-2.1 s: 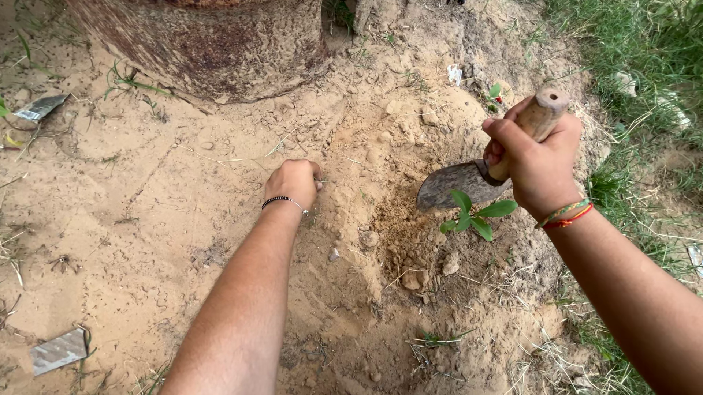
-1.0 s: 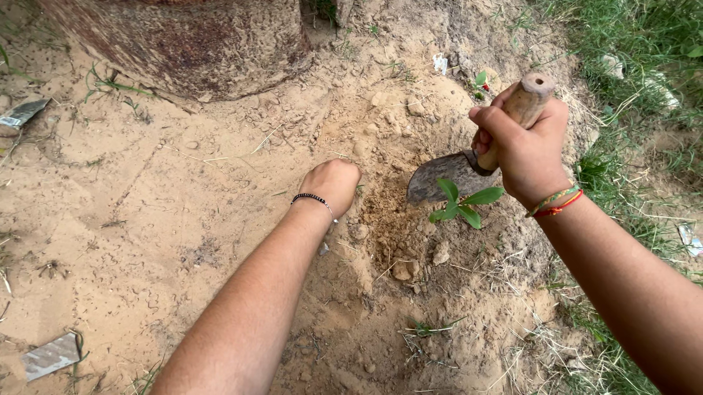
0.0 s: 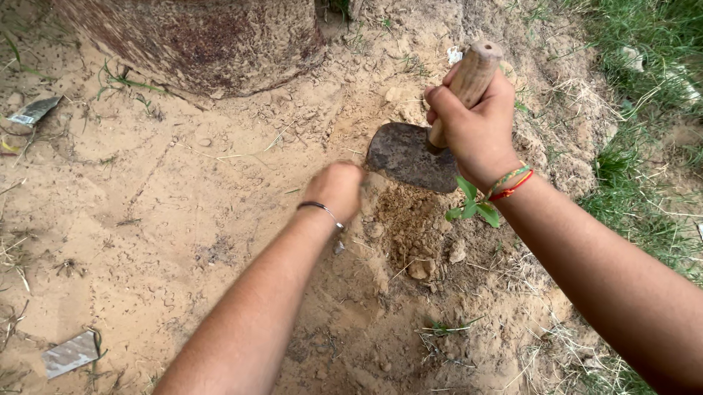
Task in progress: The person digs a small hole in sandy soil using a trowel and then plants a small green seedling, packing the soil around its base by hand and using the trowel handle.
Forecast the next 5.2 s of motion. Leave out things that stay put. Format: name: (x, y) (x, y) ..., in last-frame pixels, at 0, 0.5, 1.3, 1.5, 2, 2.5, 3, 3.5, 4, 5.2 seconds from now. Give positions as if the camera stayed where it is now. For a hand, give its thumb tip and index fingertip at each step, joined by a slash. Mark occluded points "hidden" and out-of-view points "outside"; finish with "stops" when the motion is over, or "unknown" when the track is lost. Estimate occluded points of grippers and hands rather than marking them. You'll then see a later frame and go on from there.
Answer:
wooden-handled metal trowel: (433, 139) (446, 143) (452, 142) (438, 140) (427, 142) (464, 144) (455, 145) (409, 148) outside (556, 138)
left hand: (357, 196)/(366, 193) (358, 197)/(367, 194) (215, 162)/(224, 154) (66, 192)/(73, 181) (214, 175)/(215, 171) (340, 215)/(345, 212) (196, 173)/(199, 171) (140, 200)/(149, 184) (434, 160)/(446, 146) (497, 236)/(474, 181)
right hand: (431, 90)/(448, 80) (448, 93)/(461, 86) (457, 88)/(471, 80) (450, 86)/(460, 77) (436, 85)/(453, 75) (476, 90)/(495, 82) (461, 89)/(480, 82) (412, 91)/(426, 93) outside (561, 70)/(610, 13)

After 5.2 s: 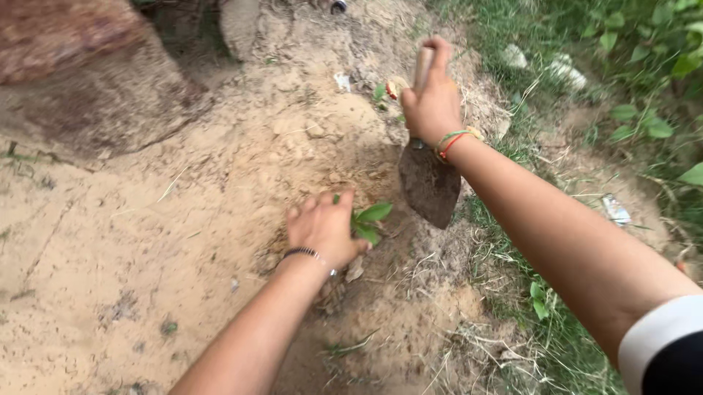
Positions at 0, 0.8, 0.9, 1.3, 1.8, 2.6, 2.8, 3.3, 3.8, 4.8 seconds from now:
wooden-handled metal trowel: (423, 148) (446, 131) (439, 117) (443, 161) (432, 157) (455, 156) (459, 153) (460, 160) (462, 158) (462, 153)
left hand: (369, 250)/(347, 201) (339, 213)/(332, 200) (341, 207)/(336, 200) (340, 193)/(335, 188) (344, 183)/(333, 161) (354, 223)/(363, 220) (354, 219)/(363, 217) (368, 199)/(375, 204) (372, 201)/(376, 201) (381, 250)/(393, 247)
right hand: (413, 88)/(431, 36) (429, 59)/(466, 18) (415, 51)/(446, 6) (449, 88)/(473, 39) (438, 90)/(458, 47) (471, 93)/(501, 47) (477, 91)/(508, 42) (477, 96)/(502, 51) (480, 97)/(516, 49) (485, 95)/(540, 31)

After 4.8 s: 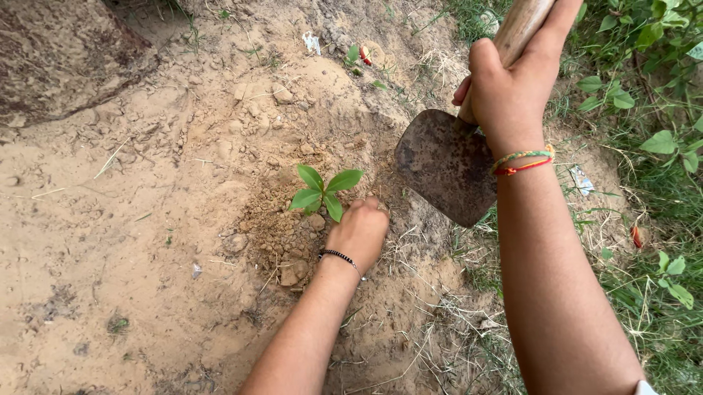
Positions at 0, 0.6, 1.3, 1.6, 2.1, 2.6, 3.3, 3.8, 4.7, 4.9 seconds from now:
wooden-handled metal trowel: (466, 124) (465, 123) (470, 125) (475, 126) (481, 124) (478, 127) stops
left hand: (365, 230)/(377, 226) (358, 166)/(357, 171) (371, 193)/(366, 187) (358, 192)/(358, 186) (366, 162)/(366, 166) (369, 168)/(371, 166) (361, 179)/(367, 175) (365, 190)/(356, 180) (355, 188)/(350, 180) (352, 181)/(357, 176)
right hand: (495, 58)/outside (494, 58)/outside (499, 63)/outside (504, 64)/outside (510, 62)/outside (506, 66)/(596, 1) (505, 65)/(590, 1) (505, 66)/(583, 1) (508, 68)/(590, 3) (507, 70)/(593, 5)

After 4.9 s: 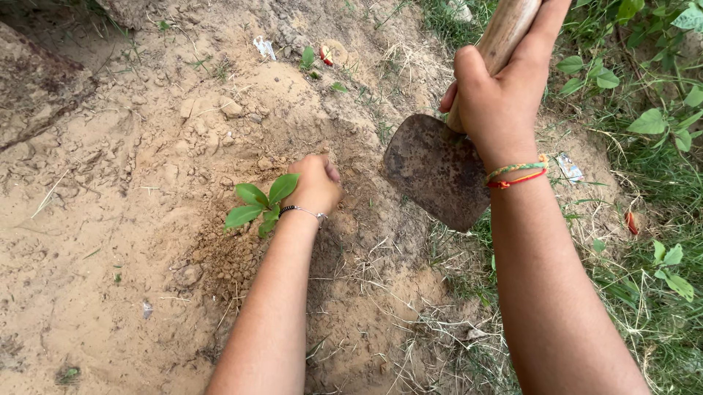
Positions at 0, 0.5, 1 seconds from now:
left hand: (331, 190)/(336, 184) (332, 195)/(337, 190) (366, 202)/(359, 205)

